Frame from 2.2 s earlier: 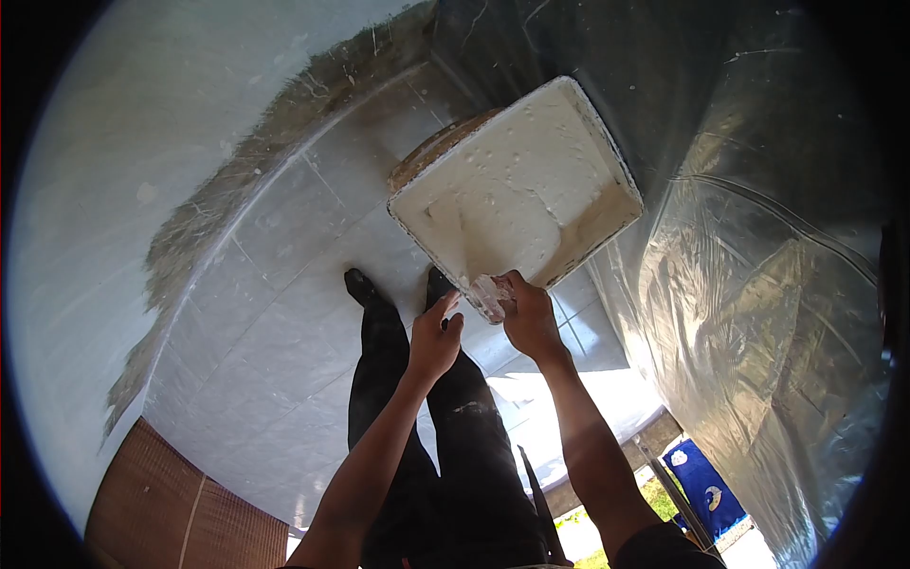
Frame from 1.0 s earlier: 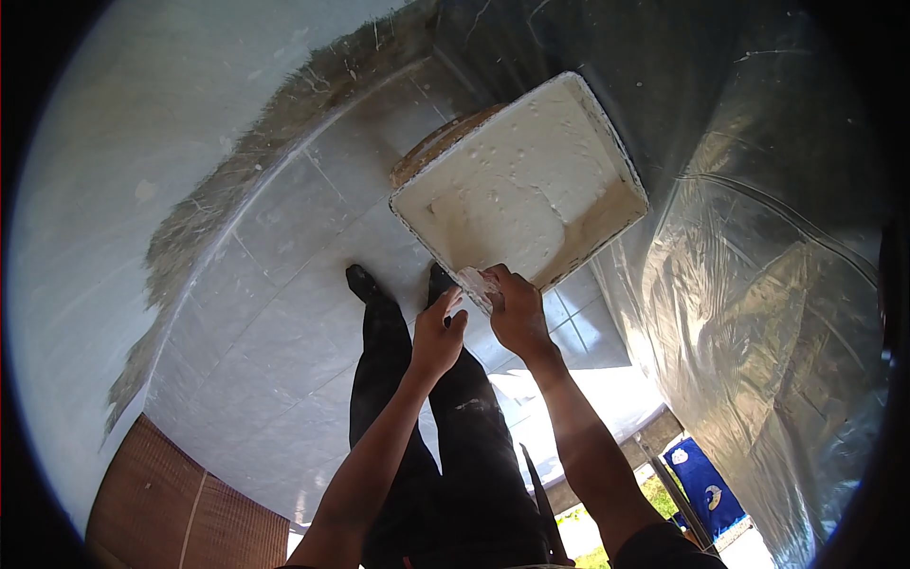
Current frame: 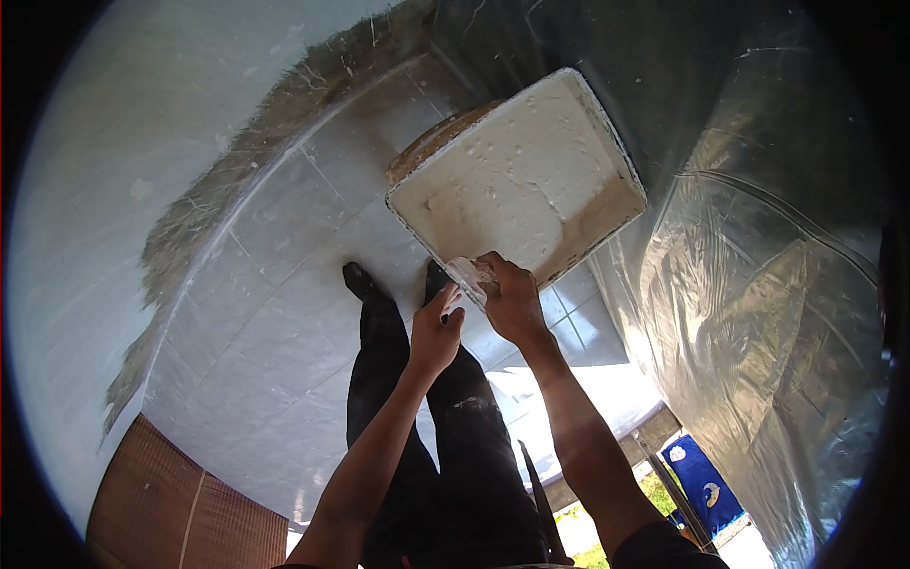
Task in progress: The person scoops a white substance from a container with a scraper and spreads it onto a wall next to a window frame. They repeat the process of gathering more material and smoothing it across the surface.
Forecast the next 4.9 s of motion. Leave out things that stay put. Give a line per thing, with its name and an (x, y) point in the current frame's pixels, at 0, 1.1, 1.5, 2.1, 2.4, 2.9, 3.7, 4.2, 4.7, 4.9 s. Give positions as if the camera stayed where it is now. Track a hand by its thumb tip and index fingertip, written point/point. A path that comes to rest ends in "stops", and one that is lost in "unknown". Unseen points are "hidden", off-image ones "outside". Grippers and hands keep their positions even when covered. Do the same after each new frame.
red plastic scraper: (472, 275) (487, 290) (494, 289) (491, 290) (517, 297) (672, 356) hidden hidden hidden hidden
left hand: (459, 312)/(455, 280) (438, 287)/(456, 278) (439, 288)/(456, 278) (441, 287)/(455, 280) (436, 284)/(441, 276) (386, 406)/(293, 283) unknown
right hand: (492, 281)/(482, 262) (508, 297)/(501, 278) (513, 295)/(507, 275) (507, 298)/(500, 277) (525, 304)/(521, 276) (684, 410)/(686, 296) unknown

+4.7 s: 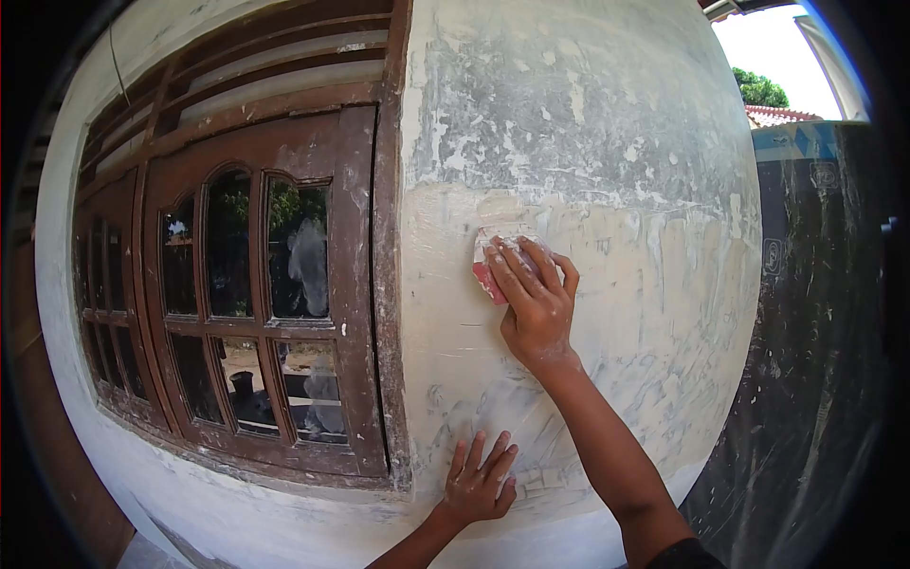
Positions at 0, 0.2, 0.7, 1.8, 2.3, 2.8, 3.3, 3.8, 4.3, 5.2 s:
red plastic scraper: (500, 263) (494, 235) (488, 250) (492, 295) (507, 251) (523, 226) (531, 299) (493, 324) (488, 245) (482, 273)
left hand: (509, 478)/(507, 446) (499, 468)/(497, 433) (467, 425)/(451, 385) (408, 337)/(392, 286) (400, 343)/(392, 301) (396, 348)/(391, 312) stops
right hand: (519, 284)/(491, 246) (515, 265)/(490, 223) (507, 283)/(482, 240) (505, 324)/(480, 285) (524, 287)/(500, 243) (541, 260)/(517, 214) (541, 328)/(517, 292) (506, 350)/(479, 318) (510, 275)/(479, 238) (497, 305)/(469, 271)

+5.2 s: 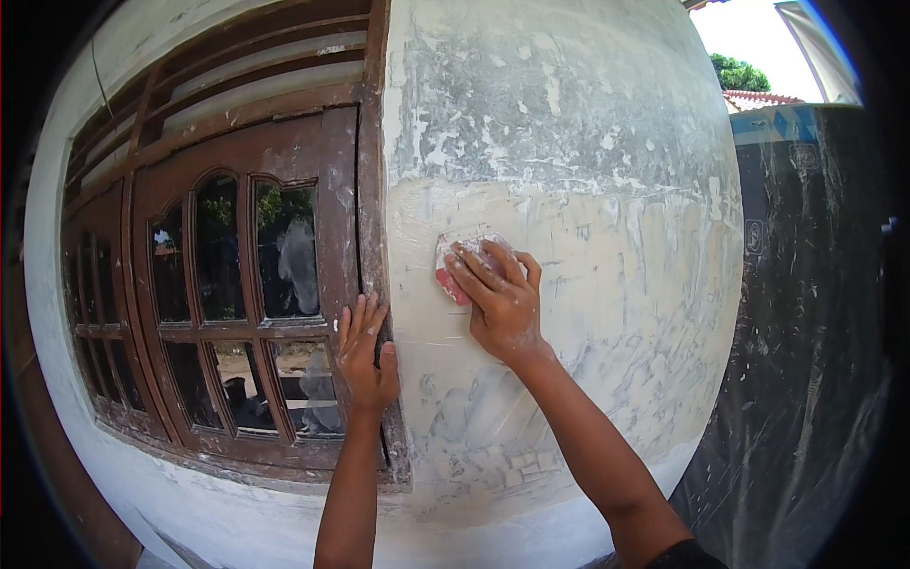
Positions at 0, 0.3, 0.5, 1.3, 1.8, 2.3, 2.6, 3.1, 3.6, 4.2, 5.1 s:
red plastic scraper: (466, 263) (485, 391) (476, 314) (503, 241) (517, 379) (509, 295) (513, 326) (487, 317) (522, 273) (514, 421) (522, 418)
right hand: (482, 293)/(454, 262) (489, 408)/(468, 390) (482, 348)/(458, 322) (520, 268)/(495, 235) (521, 403)/(501, 384) (520, 321)/(496, 293) (524, 351)/(497, 323) (502, 345)/(472, 320) (532, 305)/(509, 273) (520, 441)/(498, 425) (527, 440)/(508, 422)

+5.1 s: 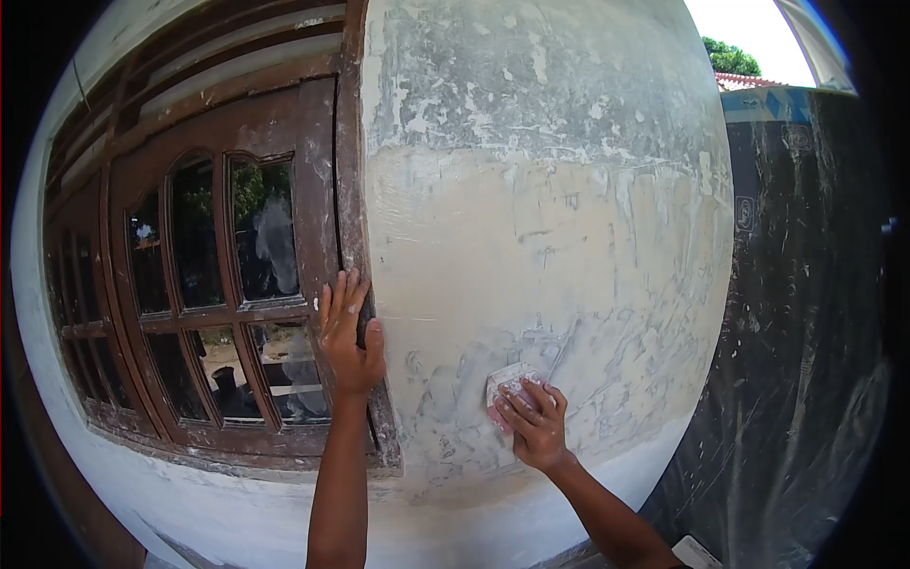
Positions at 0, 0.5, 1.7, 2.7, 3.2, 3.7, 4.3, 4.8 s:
red plastic scraper: (513, 395) (507, 343) (622, 527) outside outside outside outside outside
right hand: (519, 418)/(499, 400) (513, 371)/(492, 344) (630, 530)/(627, 519) outside outside outside outside (714, 568)/(706, 564)

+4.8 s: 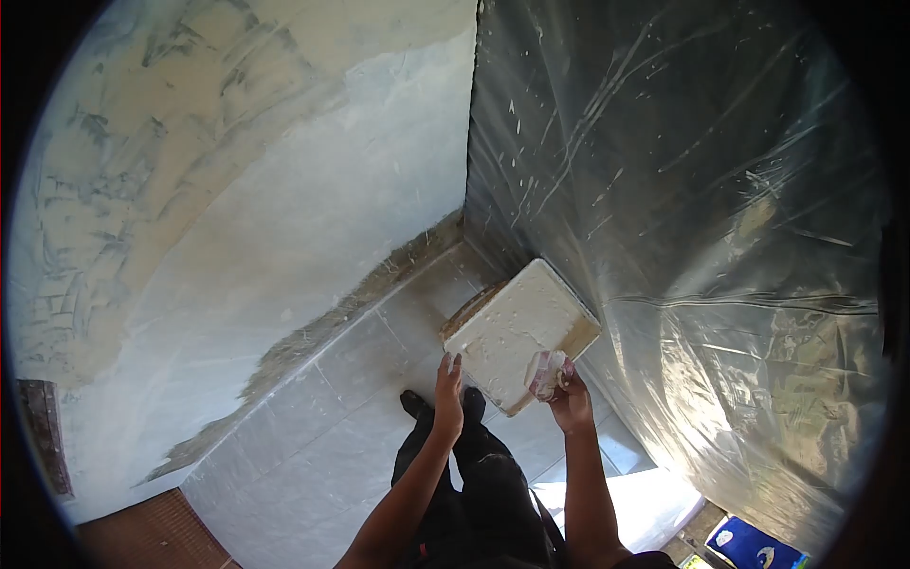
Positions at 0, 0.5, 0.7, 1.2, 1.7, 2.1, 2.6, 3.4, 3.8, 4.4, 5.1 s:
red plastic scraper: (547, 374) (568, 329) (569, 304) (104, 80) hidden hidden hidden hidden hidden hidden hidden
left hand: (453, 367)/(448, 354) (364, 340)/(368, 301) (303, 331)/(315, 284) unknown
right hand: (560, 379)/(553, 354) (581, 341)/(578, 305) (580, 314)/(576, 287) (83, 125)/(142, 9) unknown

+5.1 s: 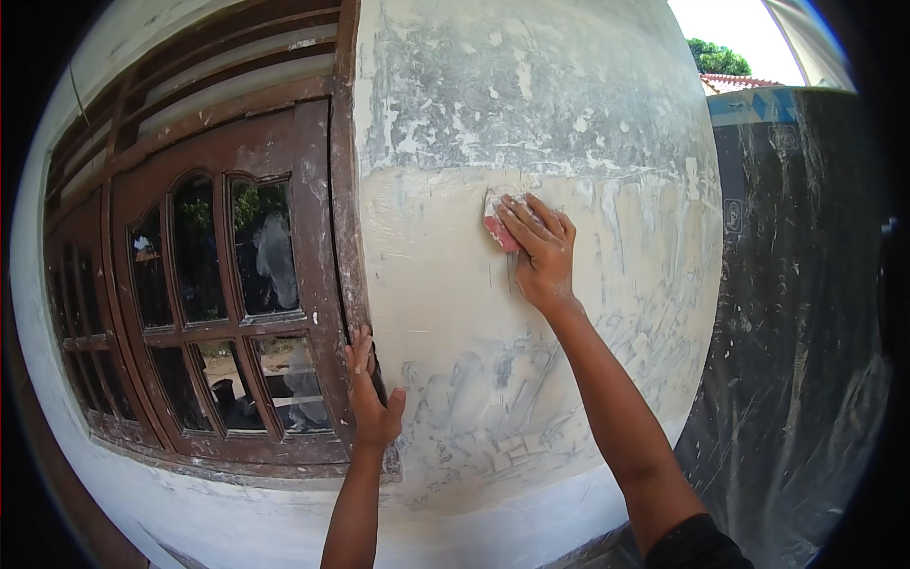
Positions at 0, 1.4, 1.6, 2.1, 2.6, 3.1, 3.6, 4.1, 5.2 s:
red plastic scraper: (508, 220) (504, 207) (510, 328) (520, 190) (525, 372) (532, 280) (545, 237) (541, 357) (551, 300)
right hand: (529, 248)/(502, 211) (527, 239)/(499, 203) (522, 351)/(499, 326) (542, 218)/(515, 183) (538, 381)/(518, 362) (544, 304)/(523, 276) (560, 269)/(539, 237) (551, 375)/(531, 351) (566, 331)/(547, 301)

